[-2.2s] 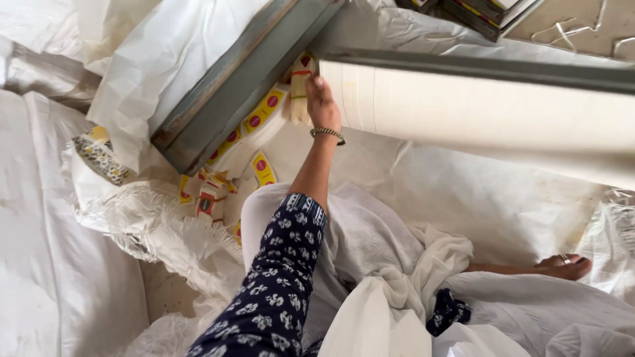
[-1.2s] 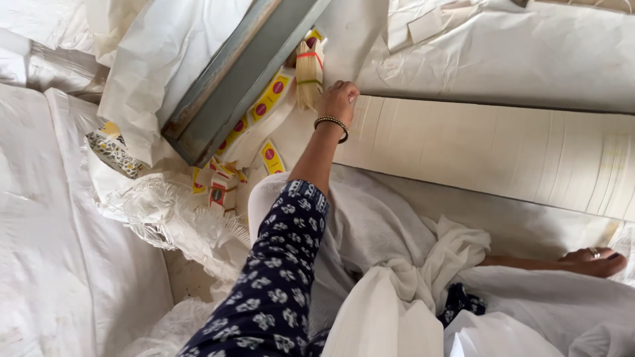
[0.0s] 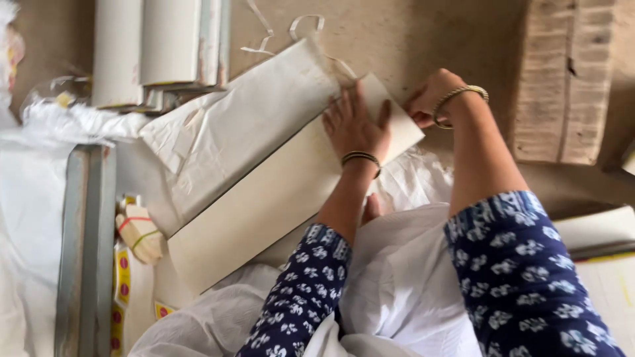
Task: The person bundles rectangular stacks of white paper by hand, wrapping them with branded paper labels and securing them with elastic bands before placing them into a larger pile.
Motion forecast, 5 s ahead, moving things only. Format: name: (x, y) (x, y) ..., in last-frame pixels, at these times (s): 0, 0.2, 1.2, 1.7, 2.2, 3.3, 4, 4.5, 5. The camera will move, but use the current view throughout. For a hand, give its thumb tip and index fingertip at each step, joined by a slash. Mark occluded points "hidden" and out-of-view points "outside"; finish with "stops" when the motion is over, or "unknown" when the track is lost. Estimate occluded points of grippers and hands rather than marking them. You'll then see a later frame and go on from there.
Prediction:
long metal tray of stacked white paper: (288, 188) (257, 288) stops
small bunch of yellow labels with pink circles: (197, 312) (197, 312) (197, 312) (197, 312) (197, 312) (253, 335) (266, 335) (196, 278) (204, 267)
left hand: (387, 102)/(354, 79) (395, 97)/(352, 74) outside outside outside outside (149, 345)/(142, 340) (140, 355)/(135, 352) (128, 346)/(120, 341)

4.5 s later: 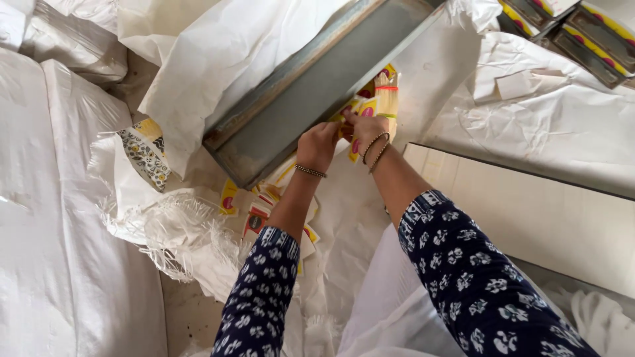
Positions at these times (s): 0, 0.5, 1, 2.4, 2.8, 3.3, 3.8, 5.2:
small bunch of yellow labels with pink circles: (364, 124) (384, 126) (370, 112) (559, 336) (504, 287) (446, 252) (449, 259) hidden
rubber-banded bundle of orange labels: (387, 99) (387, 99) (415, 91) (435, 104) stops
left hand: (338, 131)/(337, 124) (339, 114)/(336, 101) (338, 109)/(337, 108) outside outside (371, 353)/(382, 299) (440, 332)/(435, 304) (440, 148)/(452, 136)
right hand: (345, 111)/(350, 113) (357, 112)/(363, 110) (347, 92)/(353, 96) outside outside (469, 341)/(463, 332) (464, 332)/(463, 327) unknown

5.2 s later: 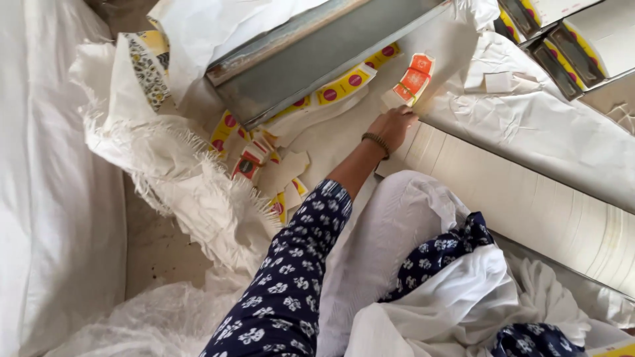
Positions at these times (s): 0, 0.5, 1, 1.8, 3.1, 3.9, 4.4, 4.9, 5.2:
left hand: (403, 124)/(414, 115) (428, 135)/(427, 118) (482, 157)/(474, 142) outside outside outside outside outside outside

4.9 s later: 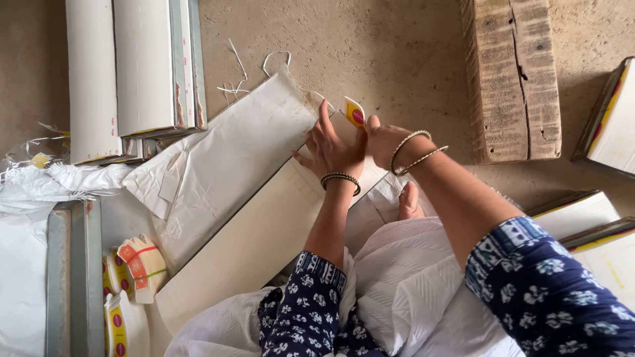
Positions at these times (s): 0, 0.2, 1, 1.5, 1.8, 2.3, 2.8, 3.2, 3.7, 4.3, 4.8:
small bunch of yellow labels with pink circles: (361, 119) (368, 126) (367, 128) (372, 130) (372, 131) (351, 117) (359, 120) (366, 119) (370, 118) (364, 111) (360, 110)
left hand: (367, 127)/(321, 101) (368, 129)/(323, 100) (377, 137)/(311, 97) (376, 138)/(317, 100) (378, 136)/(318, 101) (377, 135)/(320, 101) (377, 134)/(322, 104) (386, 133)/(320, 105) stops
right hand: (383, 147)/(380, 128) (388, 144)/(388, 128) (390, 142)/(384, 134) (360, 122)/(369, 125) (358, 116)/(362, 112) (354, 119)/(359, 113) (383, 138)/(390, 131) (387, 133)/(399, 128) (394, 138)/(398, 133) (383, 132)/(399, 118) (385, 134)/(396, 128)

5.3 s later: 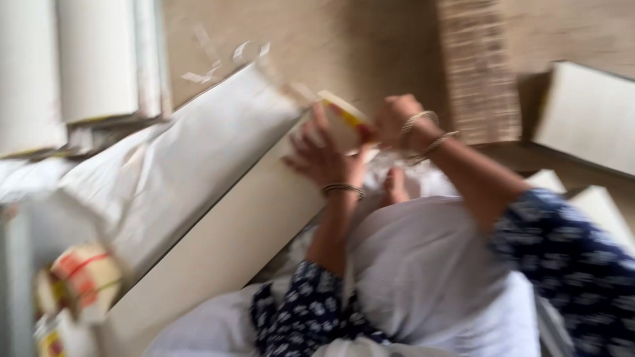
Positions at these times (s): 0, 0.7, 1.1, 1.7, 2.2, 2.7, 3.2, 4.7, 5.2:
small bunch of yellow labels with pink circles: (347, 116) (354, 120) (357, 116) (360, 129) (360, 126) (362, 122) (362, 116) (358, 117) (357, 115)
left hand: (370, 140)/(311, 107) (373, 136)/(319, 107) (373, 136)/(318, 106) (372, 139)/(321, 104) (372, 134)/(316, 101) (374, 133)/(317, 99) (375, 128)/(316, 95) (378, 130)/(318, 89) (380, 127)/(308, 90)
right hand: (368, 143)/(384, 137) (376, 149)/(385, 142) (379, 137)/(383, 134) (346, 115)/(353, 111) (345, 112)/(349, 108) (362, 123)/(369, 120) (379, 128)/(384, 123) (387, 135)/(389, 130) (386, 138)/(386, 134)

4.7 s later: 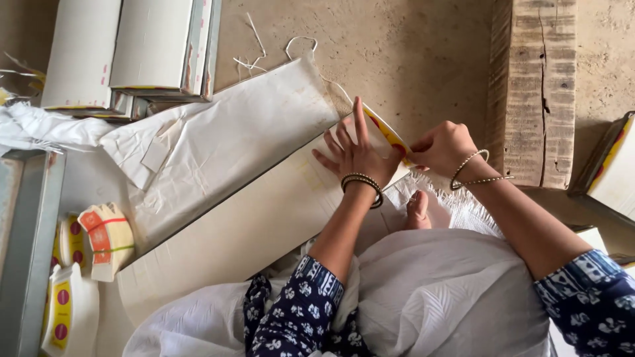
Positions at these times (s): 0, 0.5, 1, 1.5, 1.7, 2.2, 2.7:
small bunch of yellow labels with pink circles: (387, 133) (387, 131) (387, 137) (393, 136) (393, 136) (395, 135) (400, 136)
right hand: (411, 159)/(414, 154) (408, 160)/(410, 156) (404, 143)/(408, 144) (383, 117)/(384, 113) stops

